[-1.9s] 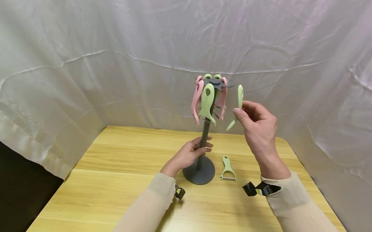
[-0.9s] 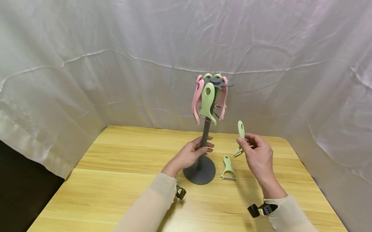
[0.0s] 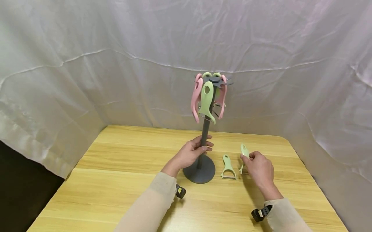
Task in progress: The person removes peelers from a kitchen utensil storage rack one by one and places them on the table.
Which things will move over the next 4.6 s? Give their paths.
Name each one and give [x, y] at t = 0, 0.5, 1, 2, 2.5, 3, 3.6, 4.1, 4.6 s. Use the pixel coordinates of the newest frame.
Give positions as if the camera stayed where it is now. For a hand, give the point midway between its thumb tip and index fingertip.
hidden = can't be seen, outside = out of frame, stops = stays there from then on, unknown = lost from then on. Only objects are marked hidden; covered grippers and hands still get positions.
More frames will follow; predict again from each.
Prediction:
green peeler: [245, 159] [244, 164] [243, 166] stops
right hand: [246, 157] [246, 161] [245, 163] stops

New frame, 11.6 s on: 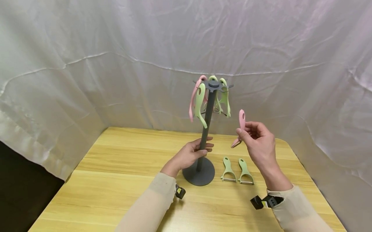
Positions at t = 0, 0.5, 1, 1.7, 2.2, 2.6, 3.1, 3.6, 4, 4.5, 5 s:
pink peeler: [242, 128] [248, 139] [253, 150] [261, 164] [262, 169] [262, 170] stops
right hand: [241, 128] [247, 139] [254, 148] [262, 162] [263, 166] [263, 168] stops

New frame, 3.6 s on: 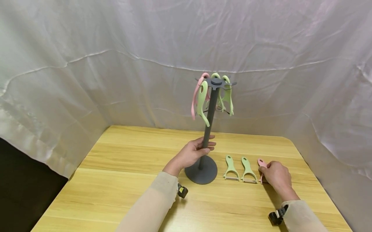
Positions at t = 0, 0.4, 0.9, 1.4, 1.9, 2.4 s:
right hand: [264, 169] [264, 169] [264, 169] [263, 166] [263, 160] [257, 158]

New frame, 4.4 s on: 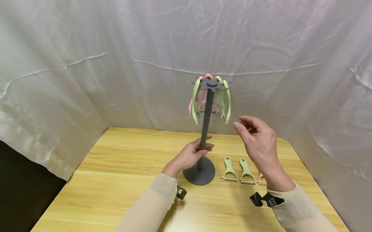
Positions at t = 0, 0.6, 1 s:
right hand: [238, 121] [234, 104] [228, 97]

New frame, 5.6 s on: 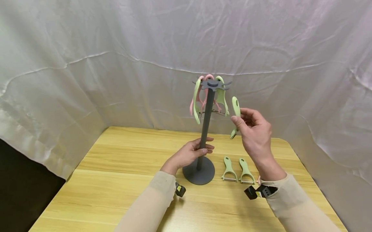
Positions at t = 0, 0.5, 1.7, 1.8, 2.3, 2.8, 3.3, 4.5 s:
green peeler: [237, 117] [238, 127] [249, 150] [249, 151] [256, 155] [267, 161] [277, 169] [276, 173]
right hand: [236, 114] [237, 123] [248, 145] [249, 147] [255, 152] [267, 158] [276, 165] [276, 170]

